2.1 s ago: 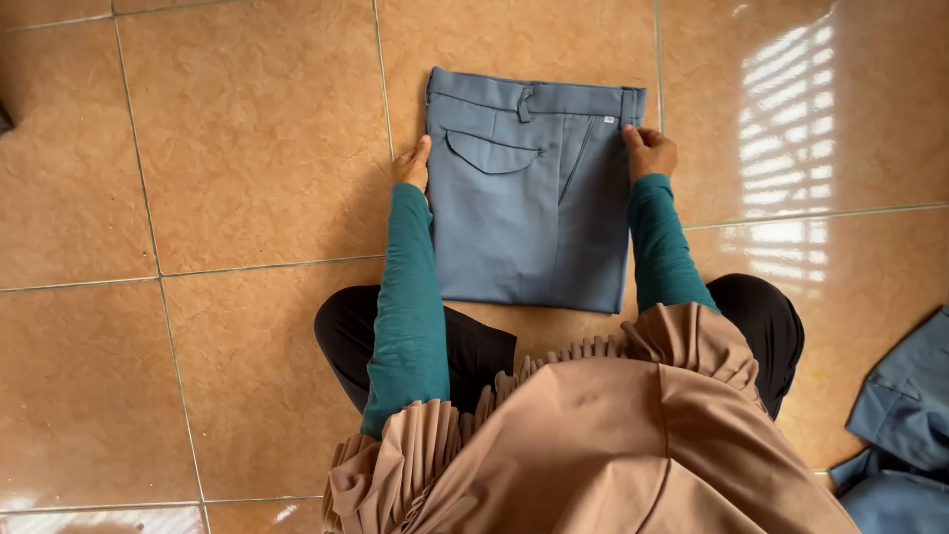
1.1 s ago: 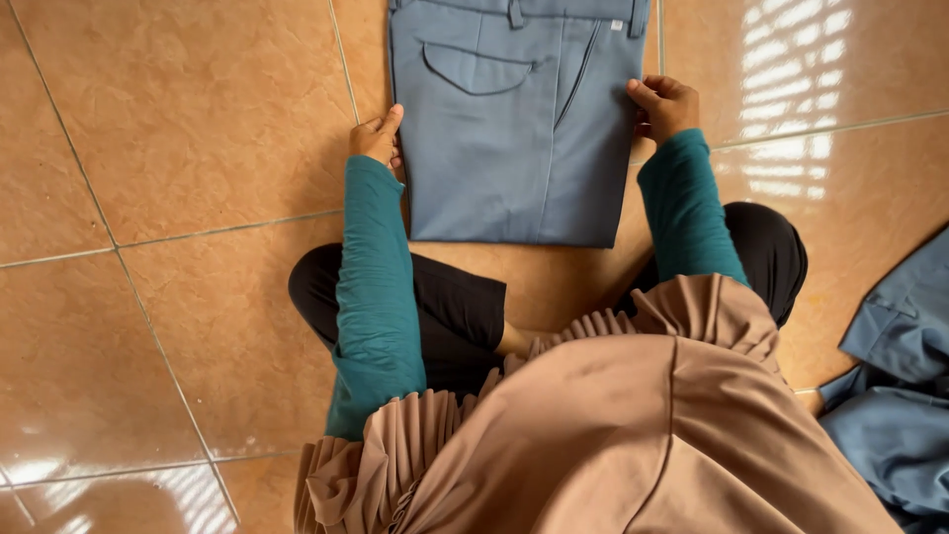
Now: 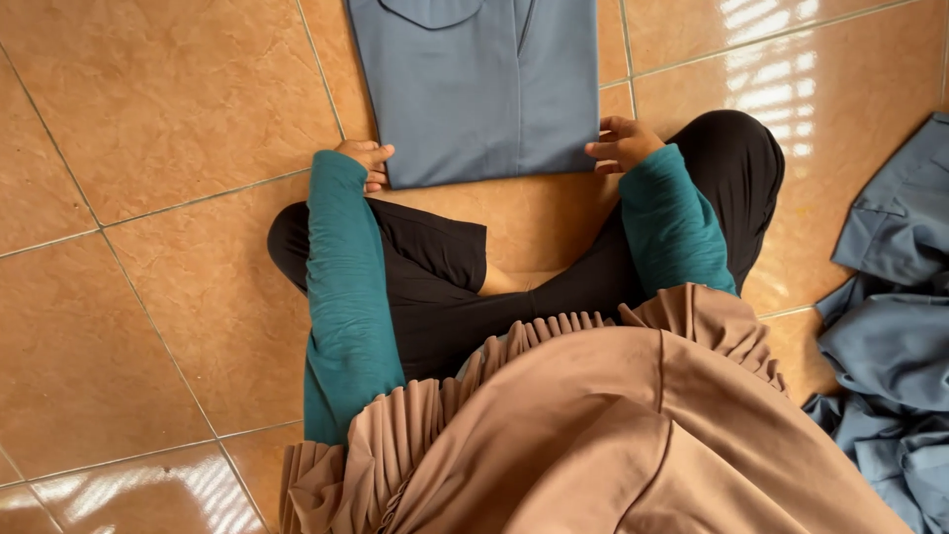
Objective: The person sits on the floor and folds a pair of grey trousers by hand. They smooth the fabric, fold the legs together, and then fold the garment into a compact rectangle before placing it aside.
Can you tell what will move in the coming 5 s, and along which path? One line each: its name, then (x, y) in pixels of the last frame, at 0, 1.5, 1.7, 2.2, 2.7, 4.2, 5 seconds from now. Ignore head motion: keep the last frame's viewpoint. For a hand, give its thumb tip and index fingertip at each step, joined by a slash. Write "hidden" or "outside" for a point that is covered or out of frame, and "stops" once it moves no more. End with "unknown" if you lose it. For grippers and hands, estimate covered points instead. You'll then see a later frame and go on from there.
folded grey-blue trousers: (477, 62) (481, 49) (481, 49) (481, 49) (481, 49) (483, 49) (467, 34)
left hand: (394, 149)/(376, 148) (521, 121)/(512, 83) (403, 99)/(368, 76) (452, 41)/(426, 2) outside (394, 168)/(386, 163) (392, 150)/(378, 147)
right hand: (581, 148)/(587, 132) (526, 92)/(541, 52) (551, 80)/(577, 43) (513, 23)/outside outside (603, 104)/(606, 85) (596, 105)/(595, 95)

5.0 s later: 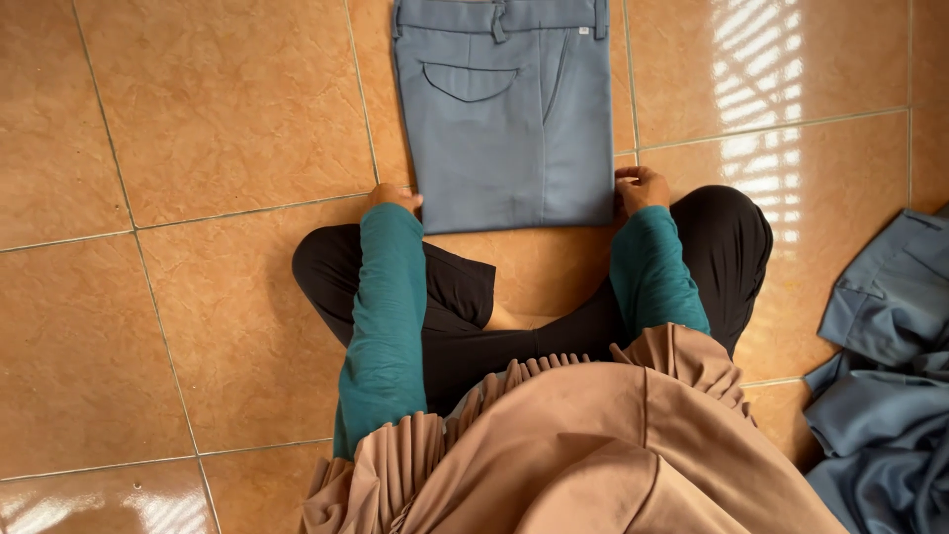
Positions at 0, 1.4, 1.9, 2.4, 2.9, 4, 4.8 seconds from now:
folded grey-blue trousers: (506, 113) (388, 140) (219, 282) (227, 307) (220, 315) stops
left hand: (424, 202)/(412, 198) (300, 118)/(257, 117) (161, 296)/(125, 308) (182, 347)/(154, 356) (216, 287)/(193, 285) (312, 191)/(291, 177) (504, 152)/(486, 134)
right hand: (614, 184)/(614, 175) (424, 128)/(432, 106) (265, 300)/(276, 268) (290, 351)/(304, 304) (252, 260)/(240, 223) (346, 177)/(351, 140) (525, 150)/(550, 122)

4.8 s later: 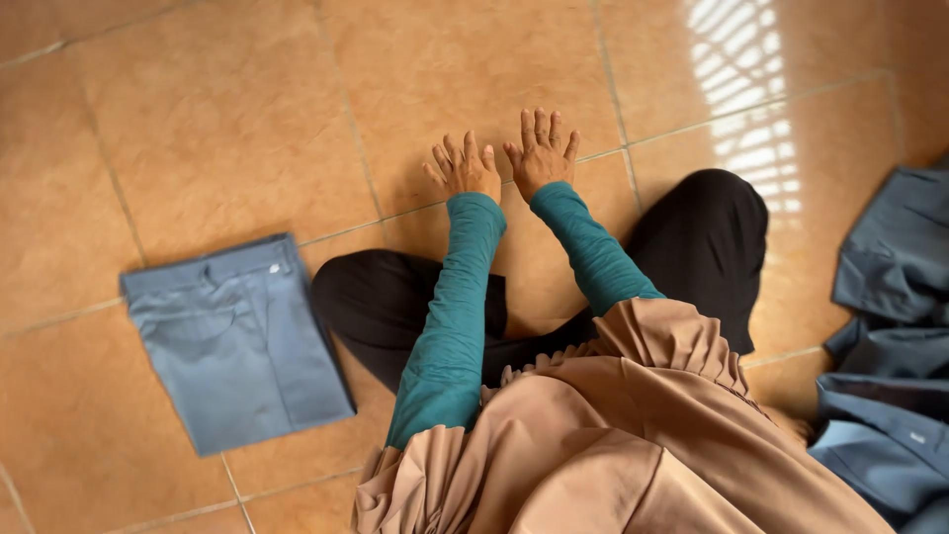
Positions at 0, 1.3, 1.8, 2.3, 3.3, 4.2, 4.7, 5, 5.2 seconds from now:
grey-blue trousers: hidden outside outside outside outside outside (839, 403) (825, 380) (824, 331)
left hand: (487, 146)/(467, 133) (819, 282)/(826, 265) (886, 377)/(884, 352) (899, 403)/(940, 356) (932, 342)/(916, 334) outside (798, 218)/(783, 199) (782, 170)/(777, 153) (717, 125)/(713, 110)
right hand: (506, 142)/(526, 112) (865, 293)/(888, 293) outside outside outside outside (778, 293)/(799, 287) (763, 342)/(760, 340) (783, 277)/(770, 277)

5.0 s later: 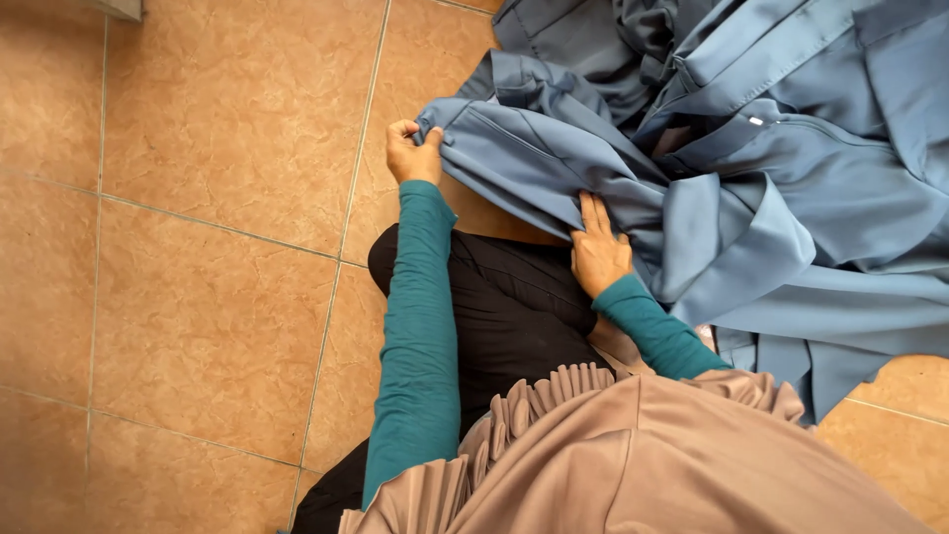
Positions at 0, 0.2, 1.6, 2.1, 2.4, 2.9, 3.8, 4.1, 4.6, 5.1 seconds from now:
grey-blue trousers: (652, 215) (613, 177) (292, 304) (286, 332) (270, 352) (261, 349) (235, 417) (217, 423) (121, 465) (248, 392)
left hand: (439, 129)/(417, 129) (378, 149)/(358, 152) (280, 400)/(306, 388) (250, 490)/(289, 470) (255, 425)/(306, 390) (235, 384)/(273, 367) (259, 413)/(284, 386) (192, 424)/(222, 394) (98, 456)/(114, 417) (252, 461)/(284, 456)
right hand: (578, 249)/(578, 245) (534, 189)/(533, 191) (310, 393)/(309, 388) (360, 323)/(368, 323) (347, 323)/(357, 320) (337, 313)/(343, 313) (303, 340)/(320, 335) (307, 320)/(322, 322) (199, 260)/(213, 273) (362, 302)/(365, 305)

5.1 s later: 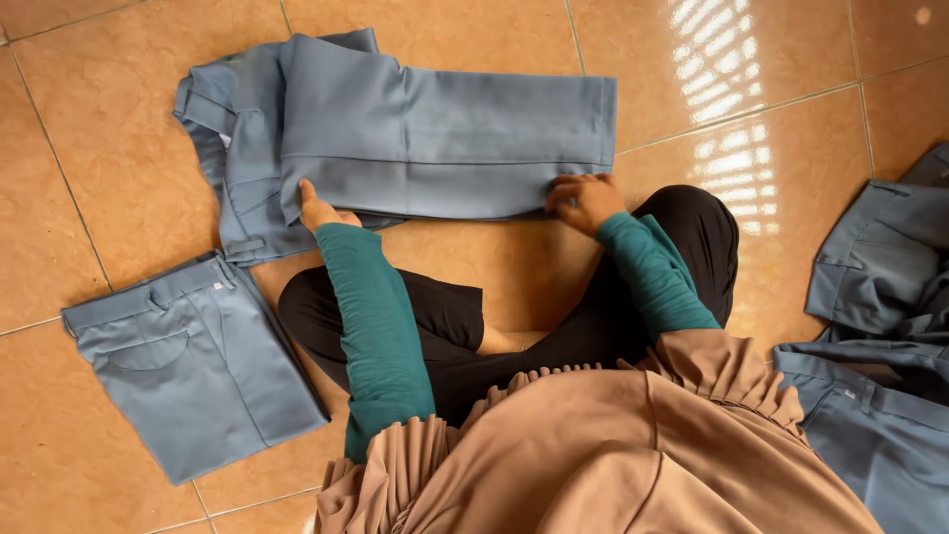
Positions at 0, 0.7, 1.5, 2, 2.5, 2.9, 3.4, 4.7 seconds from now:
grey-blue trousers: (389, 141) (390, 140) (390, 143) (376, 146) (409, 144) stops
left hand: (299, 183)/(303, 208) (454, 215)/(456, 189) (565, 183)/(514, 133) (303, 148)/(323, 142) (350, 131)/(363, 121) (558, 205)/(557, 179) (470, 183)/(499, 204) (369, 182)/(359, 185)
right hand: (559, 205)/(551, 209) (572, 110)/(579, 98) (549, 132)/(551, 100) (571, 179)/(570, 171) (631, 119)/(643, 99) (654, 109)/(589, 124) (575, 98)/(583, 70) (608, 188)/(612, 184)

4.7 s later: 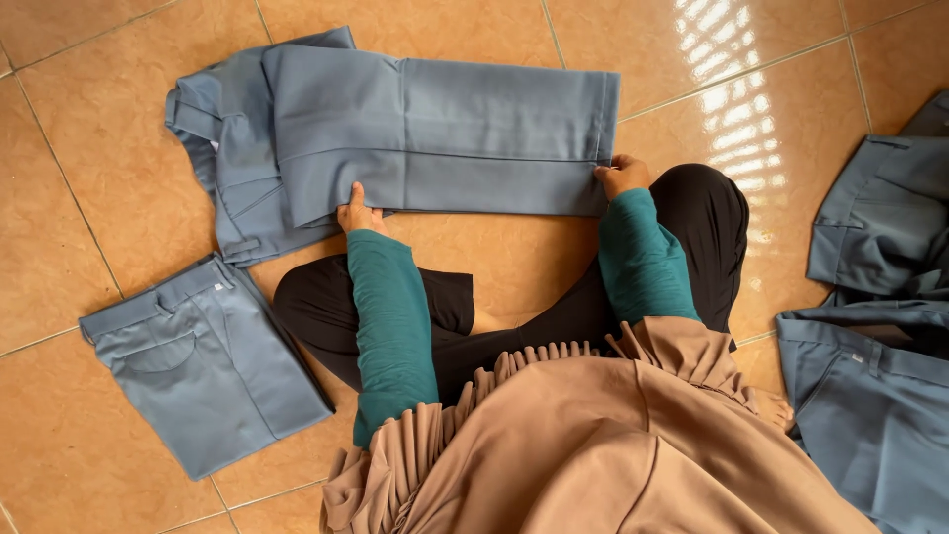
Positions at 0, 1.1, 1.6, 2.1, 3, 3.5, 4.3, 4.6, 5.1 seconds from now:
grey-blue trousers: (389, 141) (402, 142) (553, 130) (568, 95) (446, 129) stops
left hand: (358, 183)/(350, 187) (413, 164)/(404, 147) (569, 162)/(566, 138) (625, 132)/(620, 97) (456, 150)/(434, 123) (511, 131)/(495, 101) (498, 127)/(477, 96) (483, 165)/(462, 135) (435, 171)/(438, 153)
right hand: (594, 171)/(599, 166) (606, 123)/(604, 116) (800, 124)/(786, 89) (834, 39)/outside (563, 98)/(565, 73) (604, 59)/(621, 29) (538, 88)/(546, 54) (509, 133)/(510, 102) (432, 158)/(433, 127)

